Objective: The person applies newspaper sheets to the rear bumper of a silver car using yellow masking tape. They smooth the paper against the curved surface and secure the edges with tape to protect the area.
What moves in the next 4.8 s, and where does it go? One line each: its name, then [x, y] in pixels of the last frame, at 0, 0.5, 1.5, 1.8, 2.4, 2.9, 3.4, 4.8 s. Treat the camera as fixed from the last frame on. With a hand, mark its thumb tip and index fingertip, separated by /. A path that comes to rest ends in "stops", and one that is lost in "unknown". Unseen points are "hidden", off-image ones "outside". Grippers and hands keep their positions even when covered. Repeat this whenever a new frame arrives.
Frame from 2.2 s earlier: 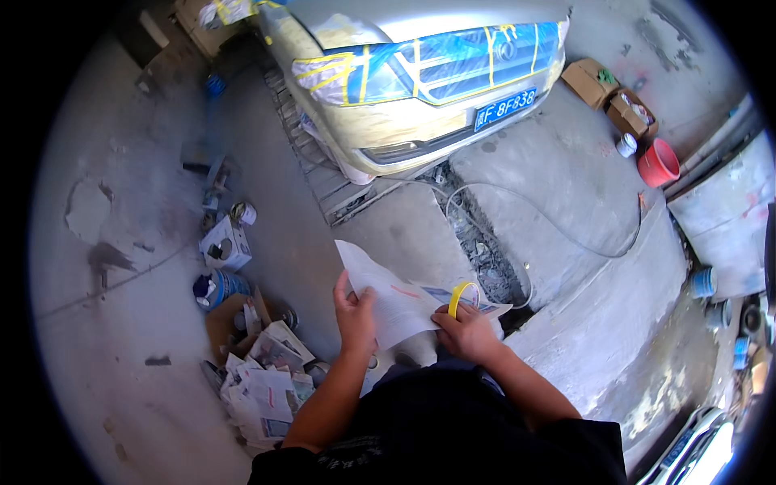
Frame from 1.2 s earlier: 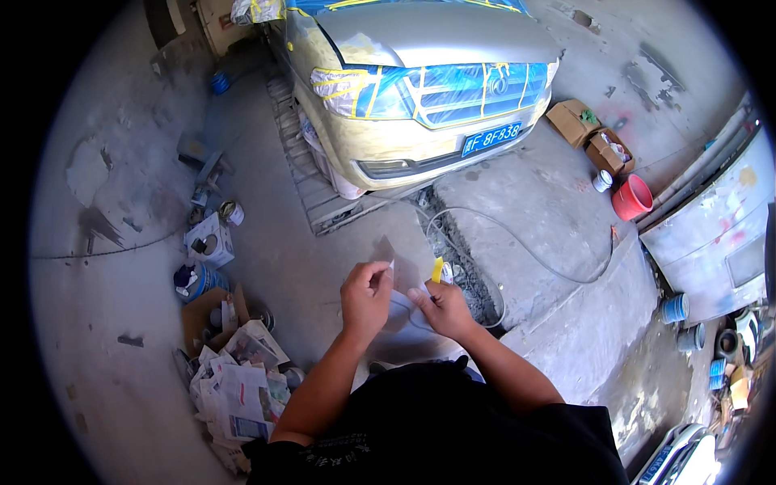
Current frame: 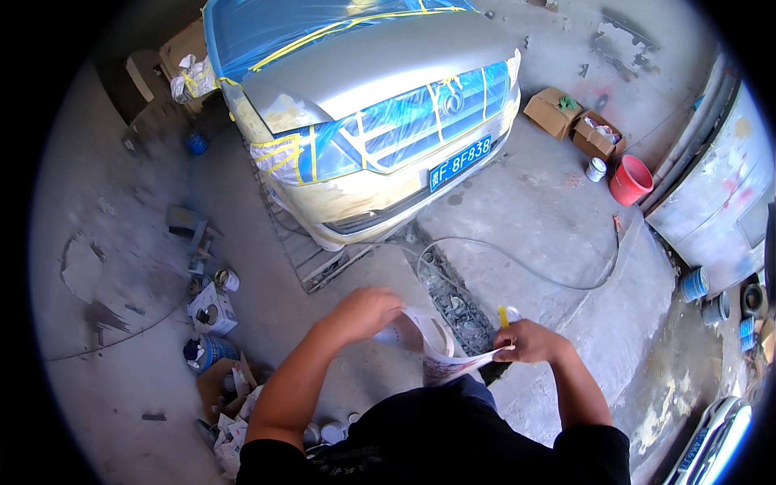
newspaper sheet: [436, 352] [469, 285] [463, 95] [432, 85] [409, 80] [413, 68] [421, 71] [419, 70]
yellow masking tape roll: [507, 318] [536, 218] [556, 160] [510, 89] [442, 48] [442, 41] [455, 34] [427, 52]
left hand: [394, 315]/[401, 309] [418, 282]/[419, 245] [389, 70]/[389, 71] [328, 106]/[329, 100] [307, 137]/[294, 146] [434, 84]/[415, 69] [441, 89]/[419, 72] [411, 57]/[404, 60]
right hand: [496, 358]/[500, 350] [513, 251]/[515, 244] [523, 161]/[539, 145] [483, 96]/[488, 78] [431, 65]/[426, 53] [438, 58]/[428, 47] [457, 39]/[449, 29] [432, 55]/[429, 56]

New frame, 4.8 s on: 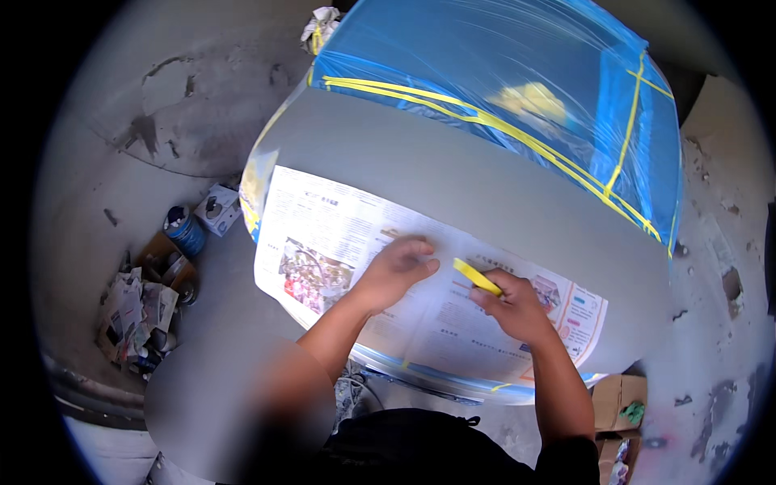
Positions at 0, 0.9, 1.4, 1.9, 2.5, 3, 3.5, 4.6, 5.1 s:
newspaper sheet: [418, 297] [404, 286] [408, 281] [408, 282] [414, 285] [410, 286] [431, 290] [470, 294] [478, 300]
yellow masking tape roll: [478, 279] [546, 289] [543, 277] [545, 281] [546, 272] [542, 273] [549, 252] [622, 294] hidden
left hand: [434, 266]/[432, 255] [277, 175]/[278, 179] [283, 167]/[283, 169] [286, 168]/[280, 166] [306, 188]/[299, 174] [379, 221]/[374, 196] [455, 263]/[449, 234] [512, 301]/[504, 264] [539, 320]/[540, 284]
right hand: [472, 295]/[473, 287] [561, 283]/[564, 291] [564, 267]/[557, 278] [564, 269]/[558, 277] [566, 261]/[556, 268] [559, 260]/[553, 269] [571, 247]/[561, 253] [611, 296]/[618, 298] [606, 300]/[608, 299]

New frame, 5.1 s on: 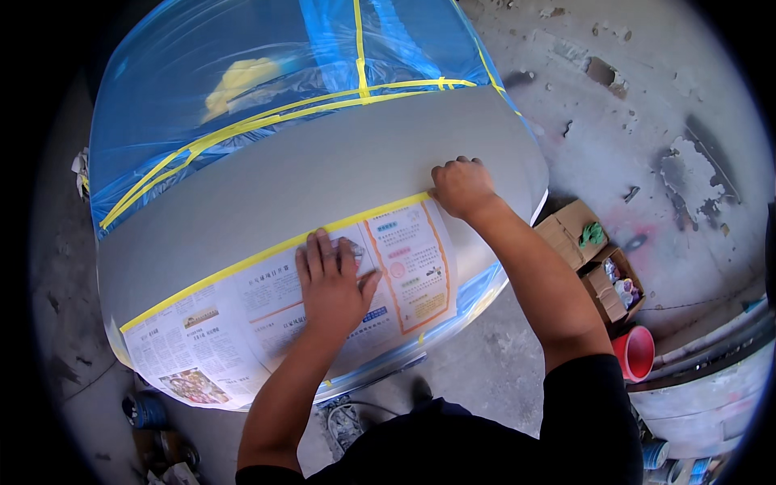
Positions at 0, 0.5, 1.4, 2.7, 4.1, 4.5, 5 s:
newspaper sheet: [297, 309] [306, 305] [248, 365] [597, 463] [617, 414] [603, 380] [530, 362]
yellow masking tape roll: hidden hidden [502, 238] [603, 426] [685, 390] [651, 369] [634, 347]
left hand: [373, 274]/[343, 243] [427, 207]/[426, 189] [466, 304]/[466, 294] [579, 447]/[603, 426] [489, 397]/[485, 392] [468, 349]/[469, 347] [508, 293]/[493, 281]
right hand: [439, 191]/[444, 187] [446, 194]/[439, 188] [503, 223]/[499, 214] [596, 454]/[592, 440] [686, 396]/[683, 393] [653, 372]/[649, 371] [629, 352]/[633, 345]

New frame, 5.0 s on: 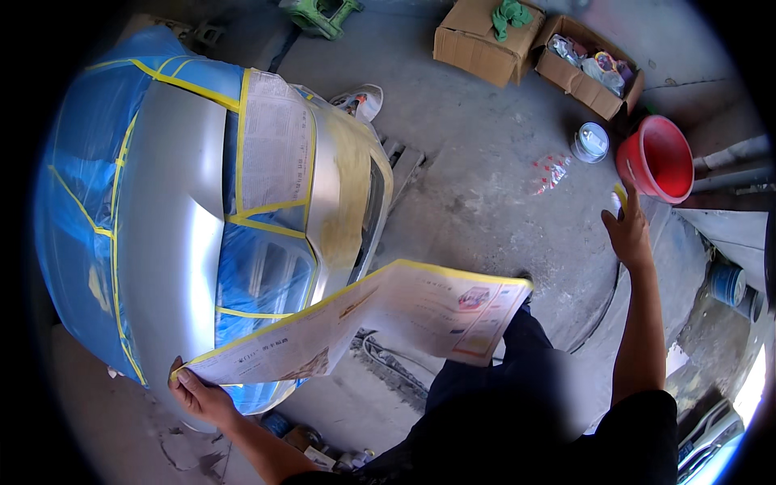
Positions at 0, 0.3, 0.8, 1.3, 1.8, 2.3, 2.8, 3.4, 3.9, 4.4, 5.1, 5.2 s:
newspaper sheet: [376, 318] [353, 342] [352, 296] [379, 235] [346, 231] [343, 228] [344, 223] [345, 221] [348, 220] [350, 219] [342, 221] [341, 222]
yellow masking tape roll: [618, 200] [540, 275] [431, 316] [429, 281] [391, 286] [386, 285] [381, 274] [377, 270] stops
left hand: [179, 374]/[178, 361] [165, 383]/[160, 366] [206, 214]/[206, 203] [373, 146]/[373, 144] [377, 168]/[379, 167] [377, 177]/[383, 169] [375, 188]/[380, 160] [372, 186]/[379, 157] [372, 186]/[379, 157] [375, 184]/[380, 155] [372, 197]/[376, 192] [370, 199]/[376, 193]
right hand: [608, 214]/[617, 195] [482, 256]/[486, 262] [394, 299]/[392, 299] [407, 261]/[404, 268] [372, 278]/[367, 284] [368, 278]/[362, 283] [366, 264]/[361, 268] [363, 260]/[360, 264] stops

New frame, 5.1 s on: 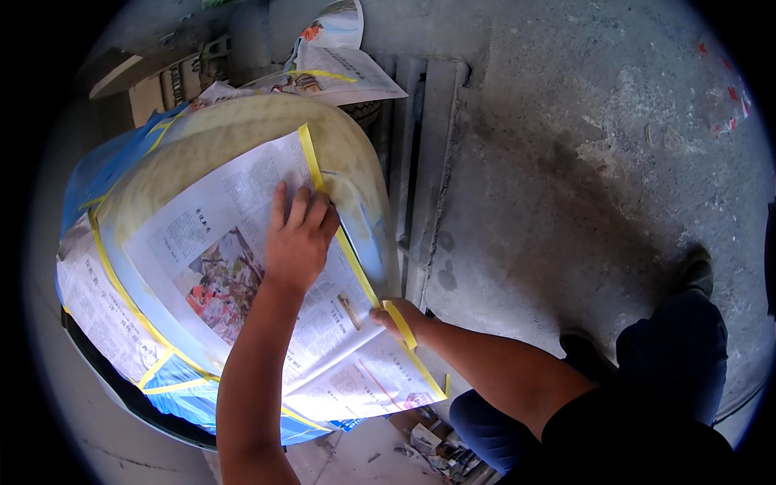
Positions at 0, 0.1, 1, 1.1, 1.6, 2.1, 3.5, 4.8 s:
newspaper sheet: [291, 291] [292, 292] [297, 302] [293, 304] [306, 318] [312, 323] [296, 314] [306, 321]
yellow masking tape roll: [400, 325] [399, 325] [404, 355] [399, 352] [405, 366] [419, 387] [383, 335] [387, 362]
left hand: [325, 229]/[331, 213] [325, 233]/[333, 215] [319, 238]/[333, 208] [315, 237]/[330, 209] [299, 226]/[321, 206] [302, 233]/[323, 212] [328, 261]/[344, 248] [338, 290]/[350, 278]
right hand: [372, 314]/[374, 317] [371, 315]/[373, 317] [391, 323]/[390, 321] [386, 319]/[384, 320] [391, 331]/[388, 333] [403, 345]/[404, 346] [373, 313]/[369, 314] [379, 342]/[377, 342]

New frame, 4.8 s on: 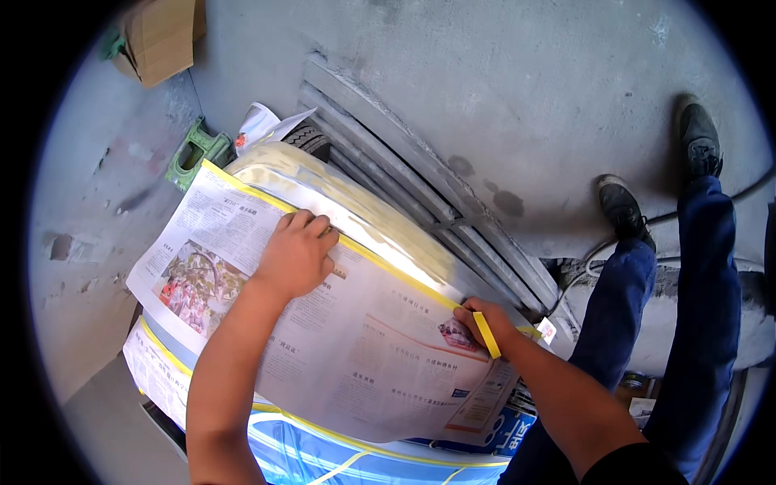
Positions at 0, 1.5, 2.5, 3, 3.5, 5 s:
newspaper sheet: [327, 321] [345, 338] [351, 342] [338, 337] [335, 336] [323, 332]
yellow masking tape roll: [486, 335] [490, 355] [499, 359] [506, 363] [502, 361] [514, 360]
left hand: [325, 264]/[331, 246] [407, 311]/[412, 291] [425, 324]/[428, 304] [439, 339]/[440, 312] [451, 348]/[452, 319] [490, 364]/[491, 346]
right hand: [456, 314]/[461, 318] [471, 338]/[474, 339] [480, 341]/[481, 341] [489, 345]/[494, 347] [487, 345]/[493, 345] [507, 345]/[510, 348]

